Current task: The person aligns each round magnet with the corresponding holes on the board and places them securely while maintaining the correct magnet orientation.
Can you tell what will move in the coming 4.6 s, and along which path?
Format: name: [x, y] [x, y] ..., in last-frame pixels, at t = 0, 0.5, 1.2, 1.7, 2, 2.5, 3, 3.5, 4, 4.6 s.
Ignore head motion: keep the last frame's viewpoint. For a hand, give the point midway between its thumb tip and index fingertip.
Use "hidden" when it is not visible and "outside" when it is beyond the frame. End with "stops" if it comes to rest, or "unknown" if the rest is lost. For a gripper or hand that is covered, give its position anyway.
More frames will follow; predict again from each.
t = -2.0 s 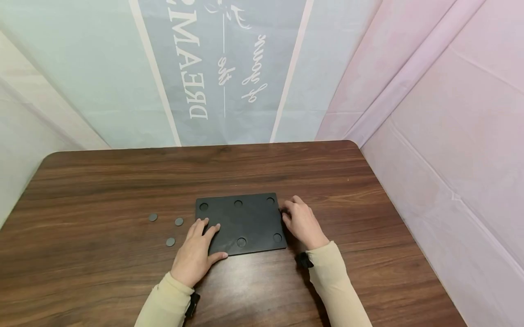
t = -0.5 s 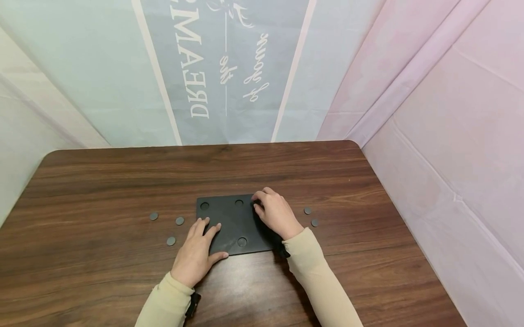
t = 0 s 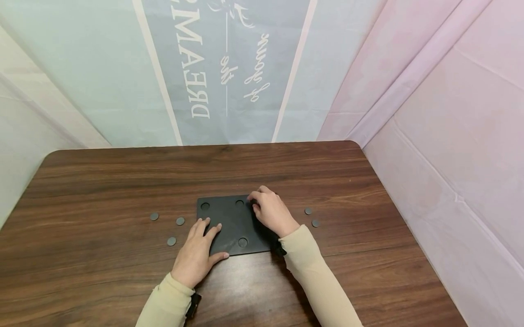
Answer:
right hand: [253, 204] [247, 203] [241, 205] [239, 205] [239, 205] [240, 204] [240, 204] [242, 205] [246, 207] [253, 211]

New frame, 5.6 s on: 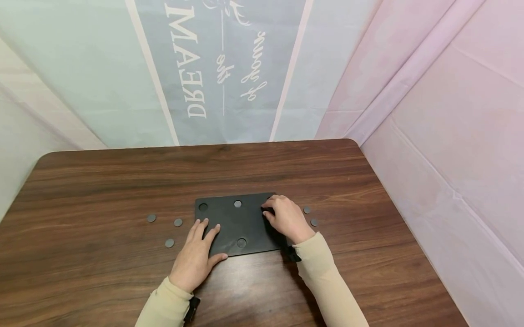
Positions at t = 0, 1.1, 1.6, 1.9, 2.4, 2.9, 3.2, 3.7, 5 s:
right hand: [266, 212] [279, 210] [285, 210] [289, 211] [296, 211] [303, 211] stops

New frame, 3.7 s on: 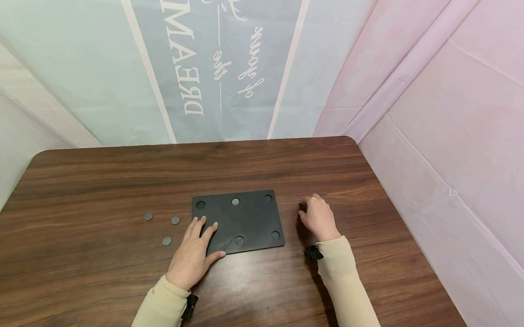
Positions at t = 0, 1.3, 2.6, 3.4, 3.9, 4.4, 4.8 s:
round gray magnet: [304, 207] [300, 206] [282, 200] [274, 198] [270, 198] stops
right hand: [304, 208] [301, 206] [283, 203] [276, 201] [273, 200] stops

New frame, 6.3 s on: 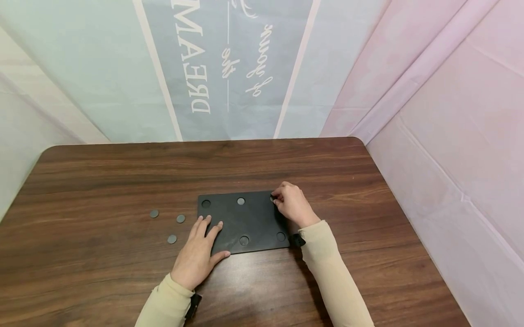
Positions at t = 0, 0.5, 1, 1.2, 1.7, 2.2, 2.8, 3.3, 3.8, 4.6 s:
right hand: [276, 200] [283, 200] [288, 206] [291, 209] [300, 213] [307, 214] [317, 217] [321, 224] [321, 223] [314, 224]

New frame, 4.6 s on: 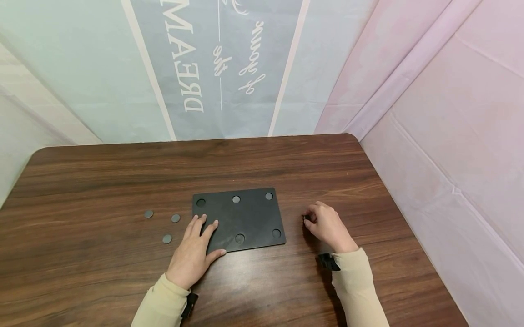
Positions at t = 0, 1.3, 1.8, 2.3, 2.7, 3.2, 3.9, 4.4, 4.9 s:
round gray magnet: [306, 217] [281, 227] [277, 231] [276, 232] [275, 233] [275, 233] hidden hidden hidden
left hand: [223, 238] [223, 238] [223, 238] [223, 238] [223, 238] [223, 238] [223, 238] [221, 238] [209, 235]
right hand: [309, 221] [284, 231] [279, 235] [278, 236] [278, 234] [276, 233] stops

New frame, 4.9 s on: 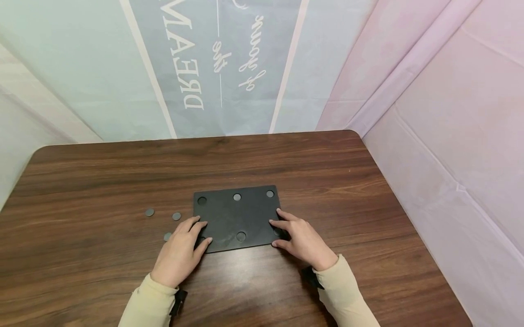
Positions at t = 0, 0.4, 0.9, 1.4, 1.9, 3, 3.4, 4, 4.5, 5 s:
round gray magnet: [166, 236] hidden hidden hidden hidden hidden hidden hidden [199, 203] [201, 202]
left hand: [210, 233] [193, 233] [183, 236] [175, 237] [179, 236] [192, 220] [198, 217] [200, 207] [204, 205] [204, 205]

